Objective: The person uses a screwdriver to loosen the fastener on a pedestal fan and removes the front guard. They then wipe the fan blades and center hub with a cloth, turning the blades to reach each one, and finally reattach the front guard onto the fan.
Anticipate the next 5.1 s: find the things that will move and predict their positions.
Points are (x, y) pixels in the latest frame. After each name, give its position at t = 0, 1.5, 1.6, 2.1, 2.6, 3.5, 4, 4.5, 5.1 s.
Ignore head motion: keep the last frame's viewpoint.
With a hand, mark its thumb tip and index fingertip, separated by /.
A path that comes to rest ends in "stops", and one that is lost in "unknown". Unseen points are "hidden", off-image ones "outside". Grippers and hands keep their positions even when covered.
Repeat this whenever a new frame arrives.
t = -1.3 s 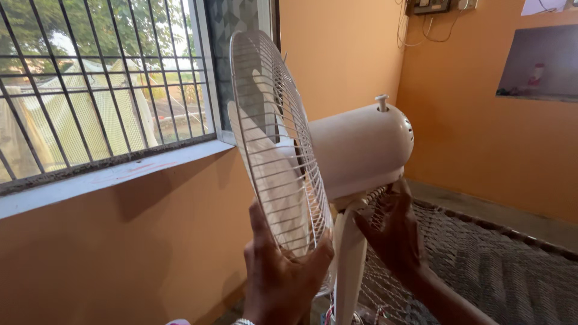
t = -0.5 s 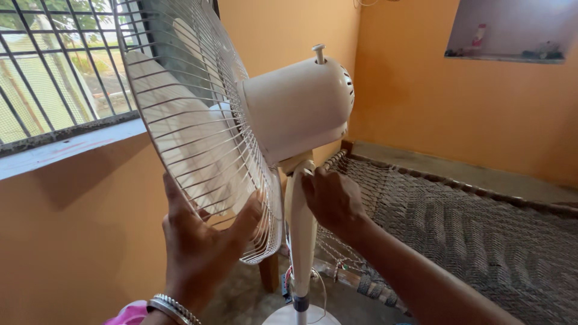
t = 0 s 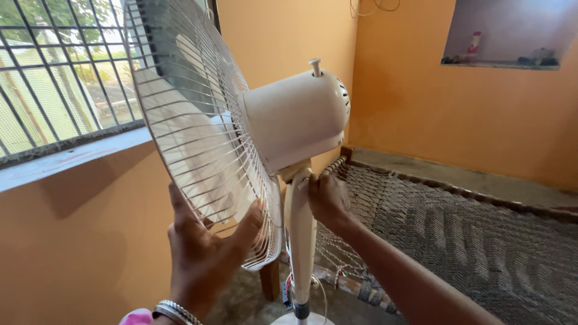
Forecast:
white pedestal fan: (253, 140) (251, 138) (251, 139) (248, 137) (236, 115) (275, 142) (296, 149) (306, 153) (311, 154)
left hand: (256, 207)/(207, 170) (259, 202)/(219, 163) (259, 202)/(218, 164) (198, 170)/(177, 140) (75, 146)/(170, 123) (181, 150)/(145, 160) (120, 157)/(142, 162) (127, 193)/(157, 184) outside
right hand: (312, 175)/(308, 198) (303, 175)/(311, 196) (302, 176)/(311, 200) (310, 175)/(321, 180) (155, 205)/(224, 92) (398, 173)/(389, 87) (437, 139)/(431, 123) (428, 151)/(430, 160) outside

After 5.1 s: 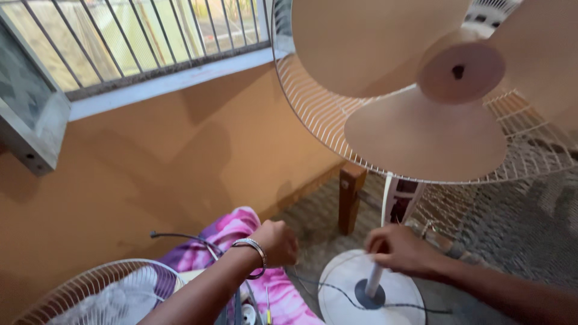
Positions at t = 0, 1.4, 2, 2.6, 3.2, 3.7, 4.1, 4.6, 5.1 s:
white pedestal fan: (447, 77) (447, 77) (447, 77) (447, 77) (447, 77) (447, 77) (447, 77) (438, 77) (430, 81)
small grey-green cloth: hidden outside outside (317, 307) (342, 208) (420, 69) (372, 4) (344, 27) (343, 14)
left hand: (293, 257)/(292, 253) outside outside/(263, 314) outside/(266, 317) (330, 232)/(336, 223) (392, 76)/(379, 39) outside (287, 39)/(276, 50) (292, 43)/(288, 69)
right hand: (376, 260)/(375, 256) outside outside (305, 292)/(312, 308) (356, 207)/(352, 191) (464, 109)/(455, 71) (370, 61)/outside (354, 82)/(356, 22) (355, 78)/(350, 9)

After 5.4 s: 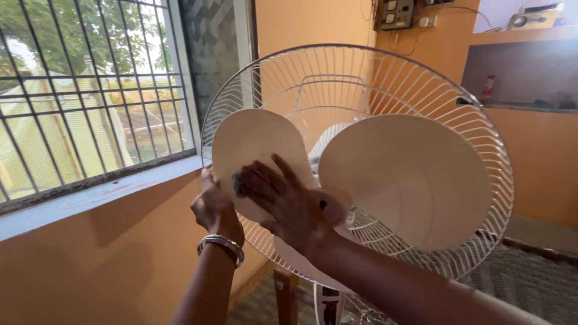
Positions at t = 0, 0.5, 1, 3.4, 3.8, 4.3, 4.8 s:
white pedestal fan: (330, 194) (319, 190) (311, 185) (324, 180) (332, 186) (353, 187) (352, 184)
small grey-green cloth: (242, 184) (254, 142) (265, 106) (371, 178) (375, 209) (368, 217) (379, 232)
left hand: (205, 169)/(229, 181) (212, 151)/(221, 164) (209, 170)/(213, 176) (273, 238)/(239, 237) (293, 258)/(242, 231) (288, 281)/(270, 239) (268, 290)/(246, 253)
right hand: (258, 223)/(240, 180) (256, 199)/(241, 151) (256, 165)/(239, 112) (370, 183)/(364, 171) (378, 215)/(377, 201) (374, 222)/(370, 202) (388, 235)/(375, 213)

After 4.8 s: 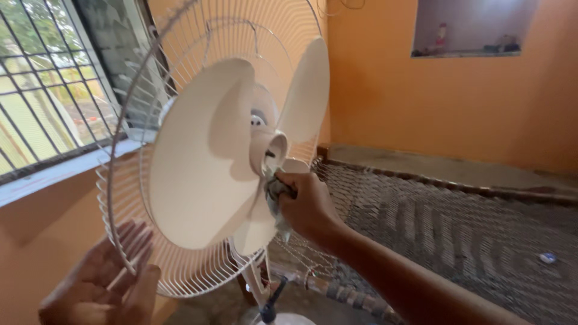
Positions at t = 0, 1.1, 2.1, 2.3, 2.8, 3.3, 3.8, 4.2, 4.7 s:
white pedestal fan: (253, 149) (213, 189) (226, 194) (239, 183) (238, 170) (239, 155) (275, 142) (272, 141) (252, 142)
small grey-green cloth: (277, 194) (323, 164) (340, 158) (326, 161) (292, 192) (267, 169) (241, 173) (254, 182) (271, 196)
left hand: (151, 268)/(127, 235) (114, 314)/(60, 312) outside outside outside outside (278, 247)/(248, 222) (273, 239)/(244, 214) (254, 240)/(210, 210)
right hand: (283, 196)/(275, 176) (332, 163)/(312, 152) (346, 153)/(326, 154) (330, 158)/(310, 158) (302, 191)/(282, 185) (273, 182)/(266, 155) (243, 171)/(237, 142) (259, 176)/(242, 163) (274, 188)/(257, 182)

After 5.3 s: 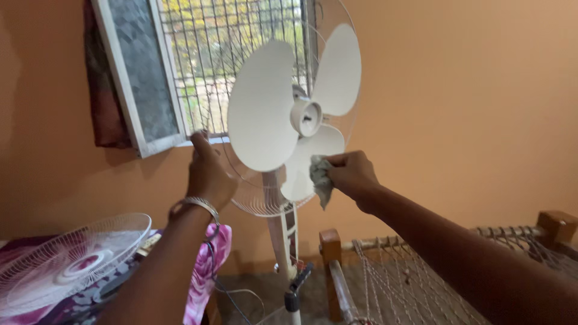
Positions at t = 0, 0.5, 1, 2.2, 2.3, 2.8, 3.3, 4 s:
small grey-green cloth: (321, 177) (297, 161) (277, 109) (251, 121) (256, 104) (283, 86) (278, 115) (260, 88)
left hand: (226, 167)/(205, 133) (214, 166)/(199, 128) (202, 162)/(176, 89) (229, 66)/(237, 55) (235, 67)/(240, 57) (235, 68)/(239, 60) (240, 63)/(245, 58) (238, 66)/(236, 61)
right hand: (328, 172)/(320, 164) (303, 153)/(295, 141) (273, 133)/(281, 98) (218, 157)/(234, 116) (227, 136)/(238, 96) (273, 107)/(292, 81) (264, 135)/(266, 125) (225, 128)/(248, 88)

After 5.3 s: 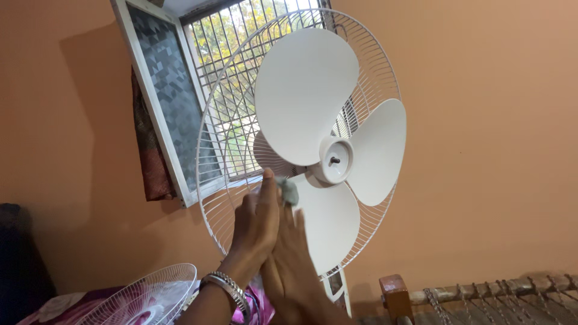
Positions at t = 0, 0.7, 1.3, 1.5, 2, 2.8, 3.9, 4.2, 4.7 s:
small grey-green cloth: (287, 191) (293, 186) (334, 198) (295, 190) (320, 223) (351, 204) (319, 195) (348, 189) (333, 191)
left hand: (266, 176)/(276, 211) (270, 183)/(284, 207) (272, 180)/(285, 195) (267, 188)/(287, 193) (274, 197)/(291, 221) (277, 195)/(294, 230) (274, 199)/(282, 233) (273, 199)/(279, 218) (274, 195)/(284, 206)
right hand: (263, 246)/(270, 201) (275, 241)/(283, 196) (308, 225)/(322, 191) (277, 239)/(284, 197) (295, 262)/(312, 223) (320, 226)/(346, 195) (293, 242)/(309, 196) (312, 207)/(339, 177) (308, 220)/(328, 180)

